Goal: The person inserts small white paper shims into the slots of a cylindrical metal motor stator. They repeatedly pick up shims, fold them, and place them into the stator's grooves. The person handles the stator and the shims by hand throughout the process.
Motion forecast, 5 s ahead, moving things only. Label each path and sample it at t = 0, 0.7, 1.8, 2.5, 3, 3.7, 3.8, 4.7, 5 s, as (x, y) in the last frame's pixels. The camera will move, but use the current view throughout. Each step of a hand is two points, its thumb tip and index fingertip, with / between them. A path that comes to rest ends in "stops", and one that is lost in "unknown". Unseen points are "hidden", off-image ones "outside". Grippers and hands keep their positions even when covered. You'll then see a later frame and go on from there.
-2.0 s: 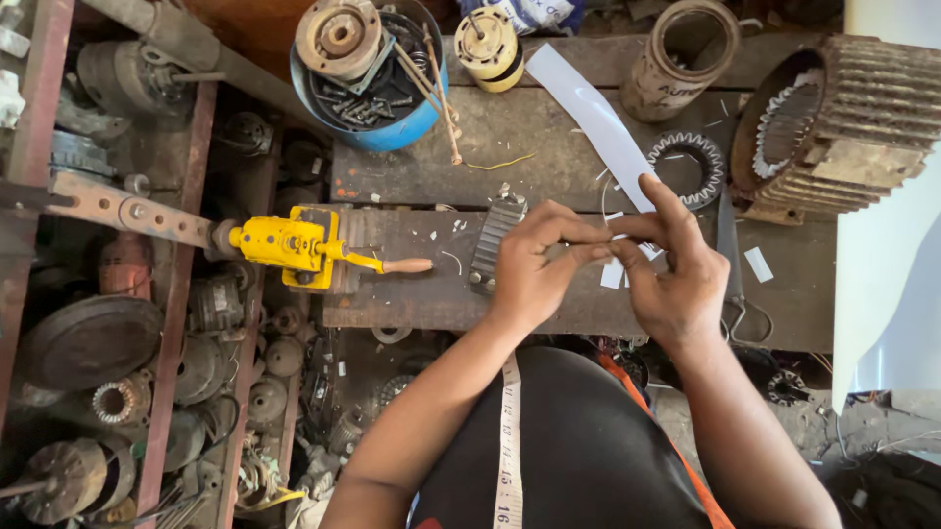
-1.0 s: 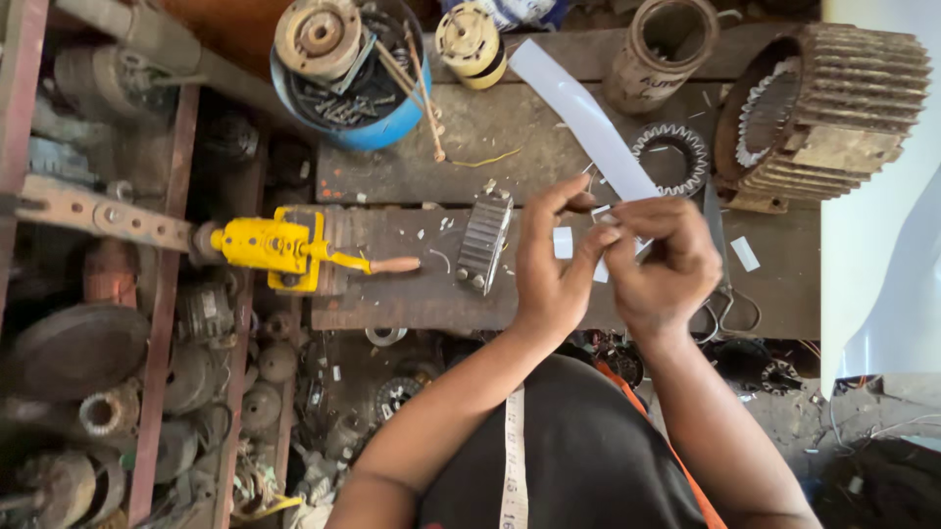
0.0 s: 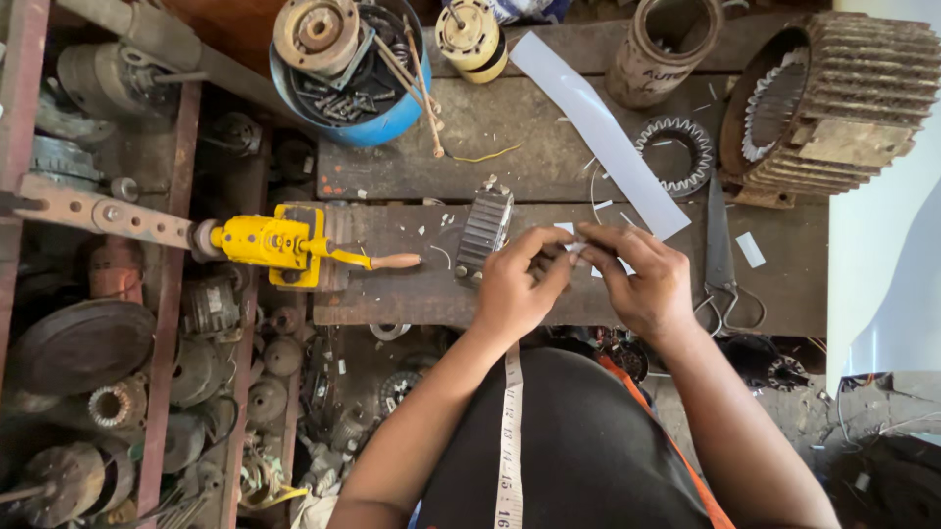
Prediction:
small ribbed metal stator: (482, 232) (486, 227) (483, 237) (485, 236) (489, 236) (487, 236) (487, 236) (512, 244) (504, 240)
small white paper shim: (575, 247) (517, 231) (513, 232) hidden hidden hidden hidden hidden hidden
small white paper shim: (565, 229) (565, 229) (565, 229) (565, 229) (572, 228) (570, 230) (572, 227) (611, 280) (619, 283)
left hand: (567, 258)/(566, 244) (491, 234)/(469, 205) (443, 220)/(462, 211) (482, 228)/(478, 213) (478, 224)/(478, 213) (440, 235)/(458, 229) (432, 249)/(448, 240) (546, 196)/(496, 181) (500, 195)/(484, 192)
right hand: (589, 252)/(586, 224) (524, 240)/(526, 225) (516, 242)/(525, 219) (518, 241)/(515, 225) (561, 248)/(567, 223) (576, 254)/(577, 224) (581, 250)/(582, 222) (583, 285)/(577, 260) (587, 285)/(581, 267)

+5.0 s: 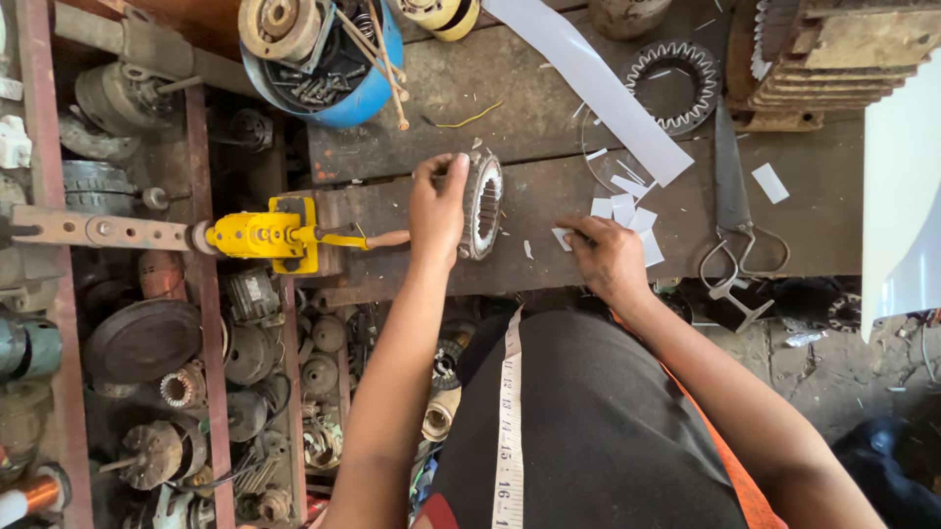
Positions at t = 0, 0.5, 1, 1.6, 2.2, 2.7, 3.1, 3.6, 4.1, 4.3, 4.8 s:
small ribbed metal stator: (479, 203) (462, 185) stops
small white paper shim: (563, 237) (533, 246) (525, 237) (508, 247) (472, 257) (491, 258) (516, 244) (510, 255) stops
left hand: (464, 157)/(454, 156) (533, 238)/(524, 218) (517, 229)/(525, 214) (509, 235)/(509, 222) (469, 240)/(465, 237) (476, 243)/(483, 240) (487, 243)/(483, 220) (507, 236)/(511, 227) (508, 247)/(505, 225) (513, 239)/(512, 230) (503, 253)/(503, 260)
right hand: (569, 239)/(562, 222) (545, 237)/(545, 224) (541, 227)/(531, 225) (517, 230)/(521, 222) (483, 240)/(494, 230) (498, 286)/(499, 246) (536, 242)/(532, 220) (515, 247)/(515, 228) (529, 239)/(527, 226) (526, 240)/(527, 233) (512, 253)/(520, 235)

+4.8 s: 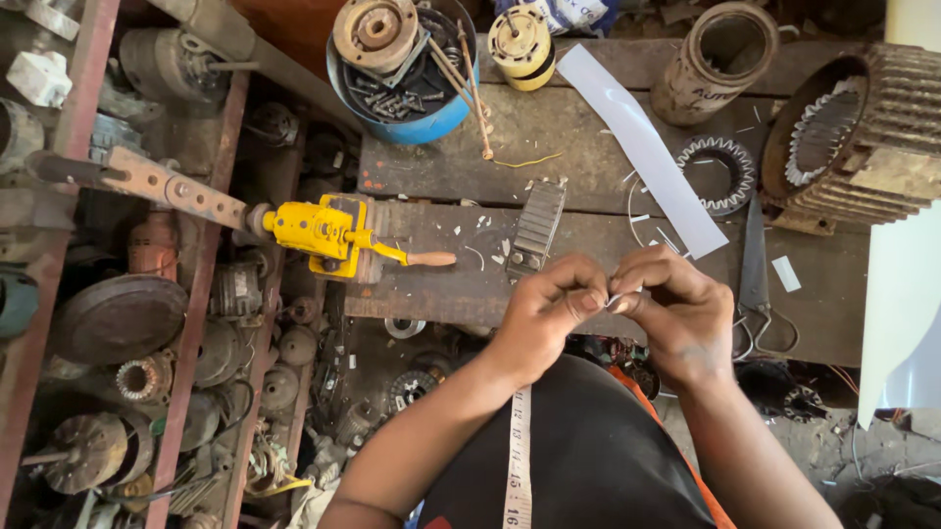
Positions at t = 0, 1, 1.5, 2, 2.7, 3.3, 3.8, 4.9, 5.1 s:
small white paper shim: (612, 300) (607, 326) (612, 289) (634, 258) (625, 240) (647, 241) (602, 273) (620, 258) (579, 249)
left hand: (601, 297)/(596, 303) (612, 303)/(617, 295) (606, 301)/(609, 285) (623, 256)/(622, 259) (608, 252)/(619, 238) (576, 235)/(575, 221) (598, 287)/(596, 261) (609, 254)/(603, 258) (561, 242)/(561, 235)
right hand: (606, 298)/(621, 283) (620, 311)/(632, 299) (628, 294)/(645, 259) (637, 257)/(647, 253) (622, 262)/(634, 248) (646, 250)/(649, 238) (607, 274)/(615, 266) (626, 255)/(642, 258) (690, 240)/(697, 238)

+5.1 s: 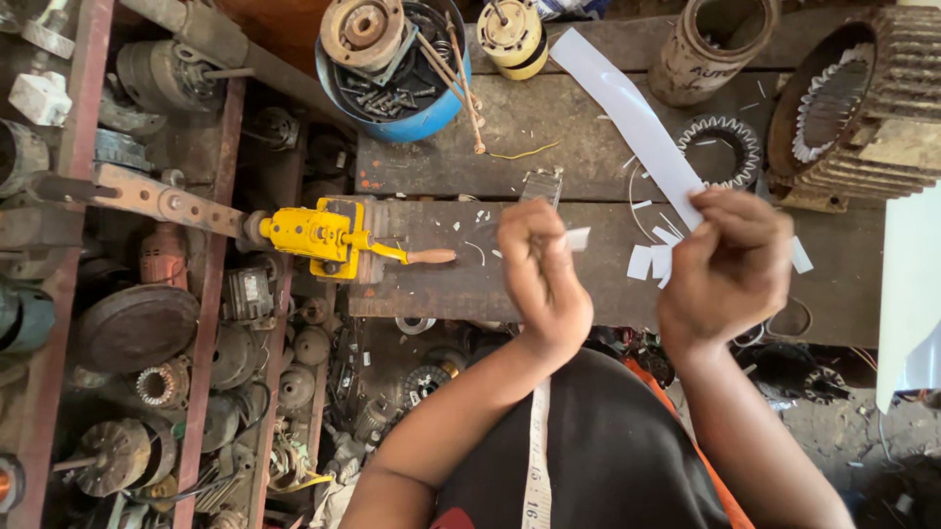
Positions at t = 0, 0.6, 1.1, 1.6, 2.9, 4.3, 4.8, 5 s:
small ribbed metal stator: (540, 198) (540, 198) (539, 226) (537, 232) stops
small white paper shim: (575, 240) (588, 261) (554, 242) (553, 237) (548, 237) hidden hidden hidden
small white paper shim: (640, 262) (640, 262) (640, 262) (640, 262) (640, 262) (643, 275) (643, 307) (671, 302)
left hand: (556, 234)/(556, 227) (571, 247)/(571, 244) (542, 199)/(522, 188) (536, 219)/(520, 197) (531, 218)/(526, 204) (535, 244)/(497, 212) (643, 287)/(641, 272) (648, 288)/(653, 284)
right hand: (688, 224)/(693, 221) (585, 275)/(586, 232) (559, 249)/(562, 239) (558, 243)/(559, 237) (557, 259)/(558, 238) (634, 282)/(641, 265) (659, 298)/(665, 285) (685, 298)/(683, 290)

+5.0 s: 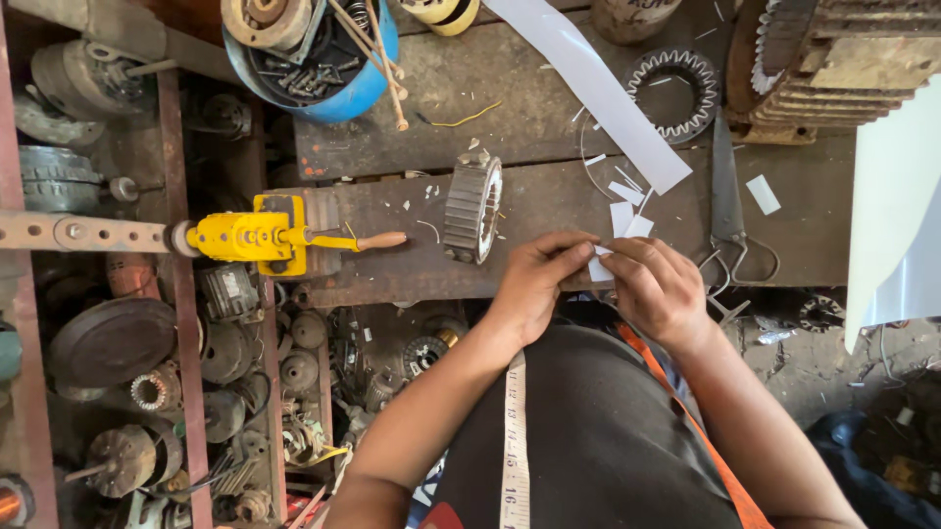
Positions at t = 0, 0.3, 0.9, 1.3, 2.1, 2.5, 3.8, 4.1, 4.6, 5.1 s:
small white paper shim: (600, 264) (609, 259) (569, 254) (568, 246) (568, 236) (559, 232) (591, 249) (601, 231) (603, 228) (561, 245)
left hand: (584, 250)/(591, 243) (595, 243)/(595, 234) (563, 234)/(564, 228) (558, 239)/(560, 239) (562, 214)/(567, 208) (554, 210)/(559, 204) (594, 230)/(594, 206) (606, 238)/(600, 223) (599, 229)/(595, 230) (552, 242)/(552, 242)
right hand: (616, 258)/(609, 251) (616, 248)/(622, 236) (578, 239)/(583, 232) (573, 253)/(577, 245) (584, 216)/(584, 204) (568, 220)/(571, 207) (602, 239)/(610, 232) (608, 234)/(620, 207) (607, 229)/(606, 221) (625, 208)/(631, 209)

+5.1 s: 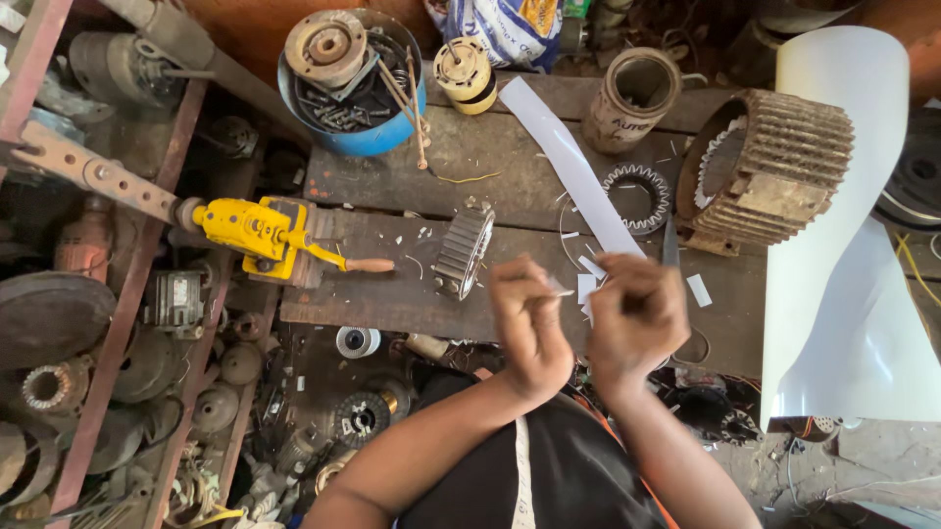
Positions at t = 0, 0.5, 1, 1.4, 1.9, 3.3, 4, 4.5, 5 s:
small white paper shim: (560, 291) (590, 303) (615, 361) (588, 307) (572, 290) (567, 291) (492, 264) hidden hidden
left hand: (549, 289)/(550, 289) (577, 308)/(587, 292) (583, 306)/(574, 302) (585, 306)/(570, 251) (563, 302)/(562, 289) (559, 294)/(557, 278) (454, 222)/(442, 211) (467, 233)/(474, 243) (466, 231)/(476, 244)
right hand: (612, 274)/(618, 275) (594, 314)/(602, 304) (629, 334)/(640, 339) (590, 318)/(592, 283) (572, 295)/(583, 266) (570, 303)/(573, 278) (497, 270)/(504, 259) (492, 272)/(492, 261) (489, 271)/(494, 260)

